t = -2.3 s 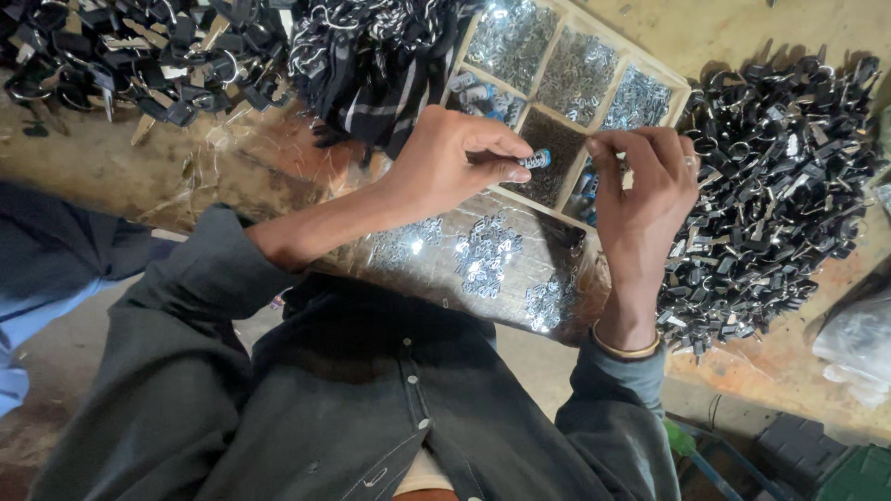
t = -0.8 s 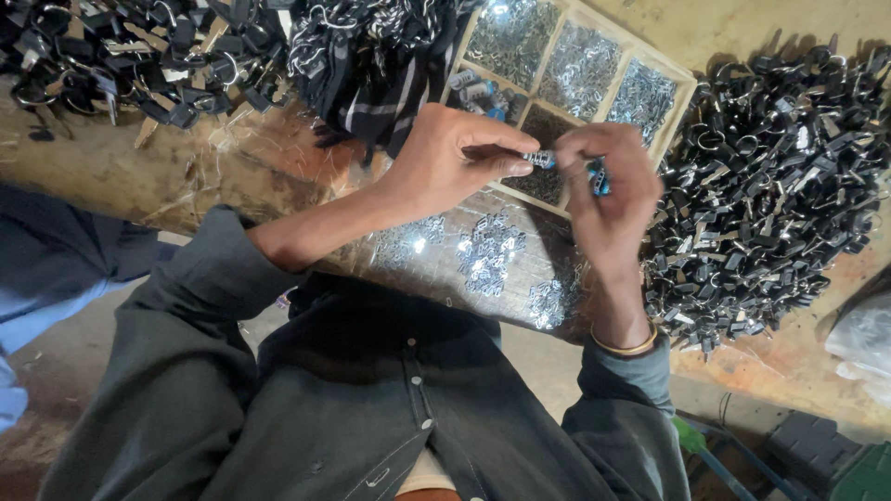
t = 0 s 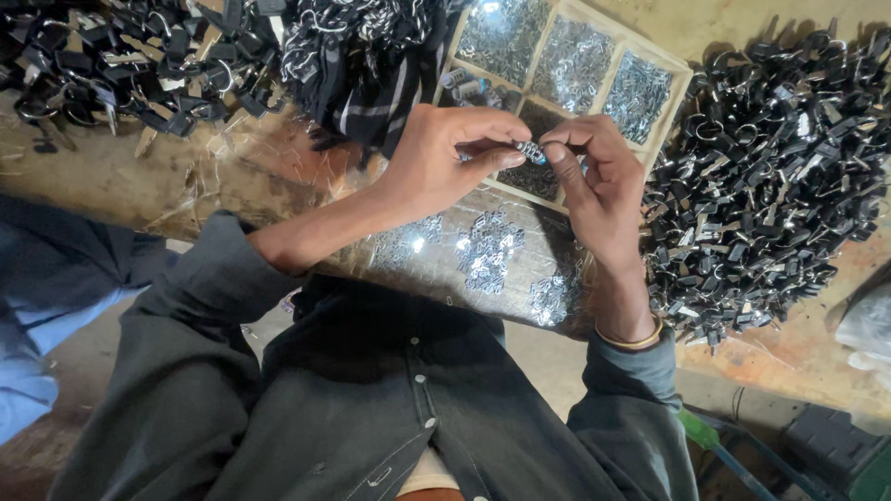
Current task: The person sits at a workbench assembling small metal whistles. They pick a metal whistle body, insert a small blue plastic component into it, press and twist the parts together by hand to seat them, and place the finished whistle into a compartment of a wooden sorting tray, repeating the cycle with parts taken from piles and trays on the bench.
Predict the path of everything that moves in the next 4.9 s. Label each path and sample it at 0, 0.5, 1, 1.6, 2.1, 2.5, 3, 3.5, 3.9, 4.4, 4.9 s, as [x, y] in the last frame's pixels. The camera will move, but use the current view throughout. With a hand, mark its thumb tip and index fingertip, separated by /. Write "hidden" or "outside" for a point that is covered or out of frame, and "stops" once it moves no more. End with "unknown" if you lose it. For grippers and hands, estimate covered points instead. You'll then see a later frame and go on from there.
left hand: [518, 159]/[527, 133] [517, 160]/[522, 143] [518, 164]/[523, 146] [517, 165]/[522, 147] stops
right hand: [550, 150]/[550, 140] [545, 149]/[548, 141] [541, 159]/[540, 145] [544, 157]/[543, 140] [544, 169]/[538, 141] [567, 149]/[573, 136] [565, 149]/[571, 141] [546, 159]/[549, 150] [548, 157]/[550, 142] [552, 153]/[559, 144] [534, 162]/[538, 148]

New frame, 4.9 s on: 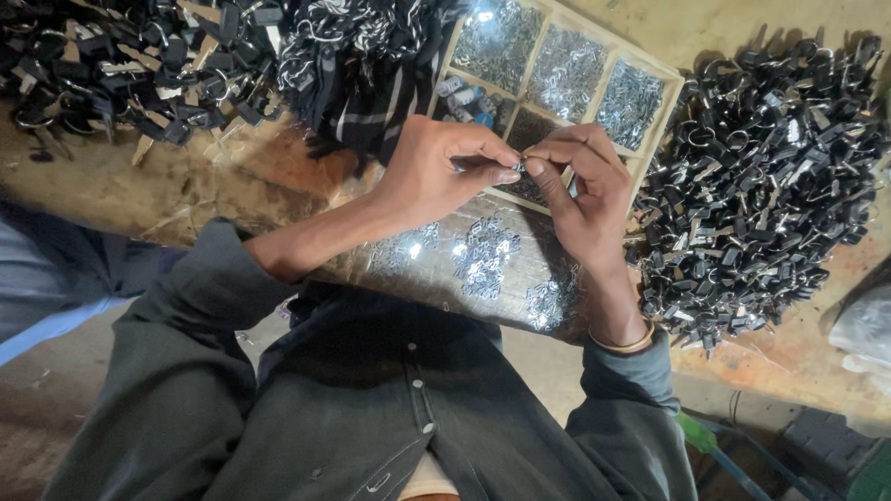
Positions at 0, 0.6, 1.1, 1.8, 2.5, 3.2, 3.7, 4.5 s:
slotted metal cylinder with blue cap: [521, 166] [529, 154] [466, 231] [456, 300] [453, 300] [450, 297] [449, 299] [406, 280]
left hand: [511, 174]/[514, 160] [512, 162]/[515, 147] [448, 244]/[445, 224] [440, 312]/[440, 294] [437, 314]/[437, 297] [438, 310]/[437, 294] [439, 313]/[439, 298] [394, 296]/[393, 279]
right hand: [529, 168]/[533, 154] [574, 232]/[584, 225] [489, 304]/[511, 301] [477, 315]/[503, 303] [501, 312]/[518, 294] [475, 315]/[481, 311] [456, 310]/[462, 302] [431, 315]/[434, 306]

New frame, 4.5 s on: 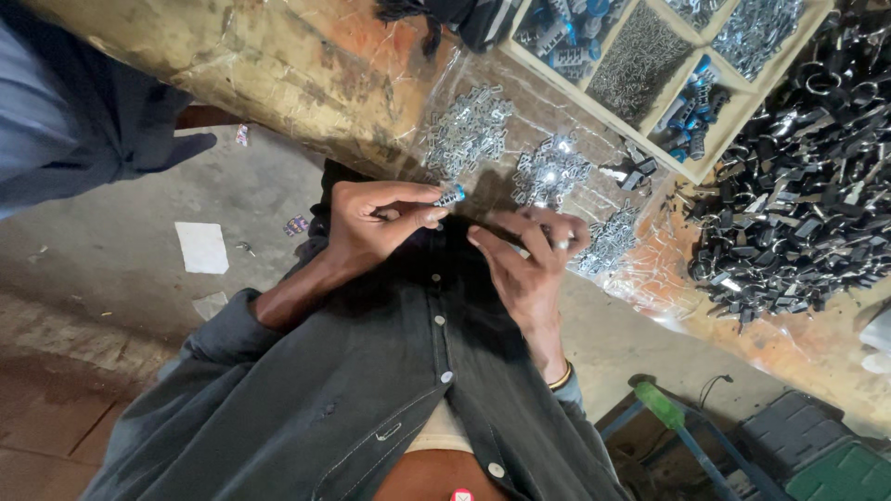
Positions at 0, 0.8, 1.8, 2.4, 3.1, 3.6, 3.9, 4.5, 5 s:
slotted metal cylinder with blue cap: [450, 196] [448, 199] [470, 212] [488, 233] [492, 225] stops
left hand: [434, 211]/[435, 192] [434, 211]/[434, 194] [455, 229]/[455, 207] [473, 247]/[475, 226] [475, 239]/[476, 220] stops
right hand: [471, 237]/[478, 227] [464, 211]/[470, 190] [475, 230]/[489, 221] [542, 259]/[568, 241] [496, 240]/[525, 230] [554, 243]/[582, 228] [535, 263]/[542, 255] [525, 266]/[533, 265] [493, 238]/[506, 232]

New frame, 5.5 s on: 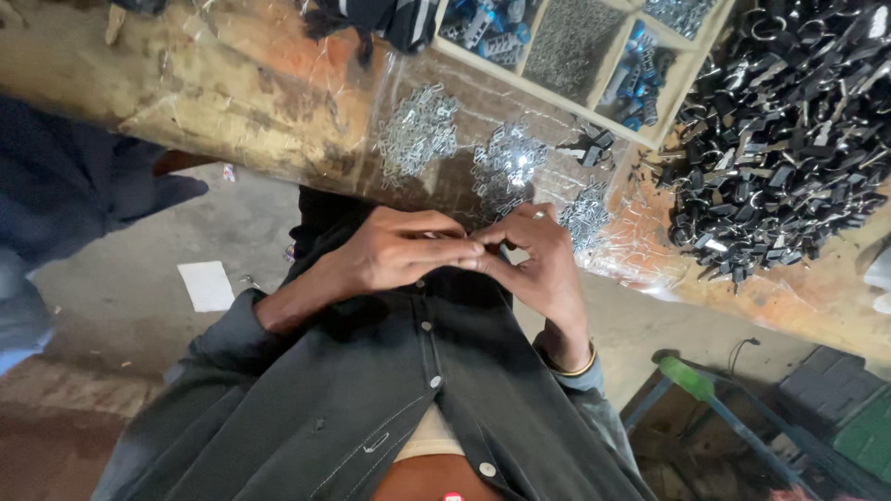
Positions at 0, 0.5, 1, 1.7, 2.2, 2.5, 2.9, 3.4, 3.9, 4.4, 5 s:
black-headed keys on a ring: [592, 146] [636, 211] [510, 235] hidden hidden hidden hidden hidden hidden hidden hidden
black-headed keys on a ring: hidden hidden hidden hidden [684, 220] [680, 227] [638, 197] [578, 155] stops
slotted metal cylinder with blue cap: hidden hidden hidden hidden hidden hidden hidden outside [566, 29] [555, 44] [554, 49]
left hand: [453, 261]/[469, 246] [470, 236]/[472, 215] [458, 230]/[456, 206] [460, 284]/[471, 250] [571, 109]/[591, 96] [628, 27]/[640, 19] [632, 38]/[653, 28] outside [550, 48]/[566, 12] [549, 59]/[560, 22] [551, 64]/[560, 29]
right hand: [464, 262]/[479, 242] [613, 207]/[635, 204] [491, 239]/[504, 224] [809, 174]/[830, 174] [691, 217]/[702, 207] [661, 205]/[661, 221] [591, 177]/[604, 155] [567, 81]/[579, 57] [587, 40]/[602, 22] [579, 56]/[574, 35] [575, 55]/[582, 27]

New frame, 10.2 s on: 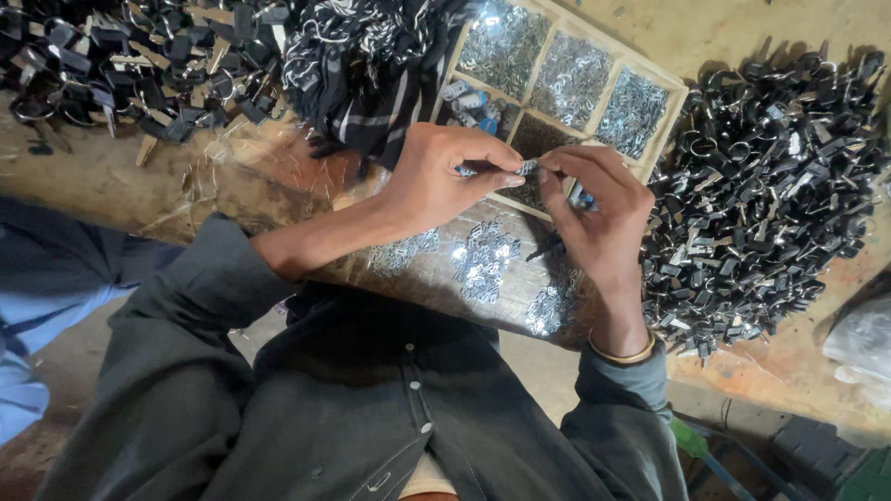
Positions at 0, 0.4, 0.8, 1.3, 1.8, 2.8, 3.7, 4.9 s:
slotted metal cylinder with blue cap: [528, 167] [528, 168] [534, 168] [464, 288] [443, 312] [439, 300] stops
left hand: [515, 178]/[517, 162] [517, 177]/[519, 161] [520, 175]/[521, 158] [445, 296]/[442, 282] [434, 322]/[431, 304] [428, 312]/[426, 297] stops
right hand: [546, 173]/[551, 159] [576, 181]/[568, 133] [545, 264]/[556, 245] [489, 336]/[511, 312] [497, 331]/[502, 330] [462, 323]/[470, 304] [447, 308]/[457, 307] [517, 301]/[522, 298]

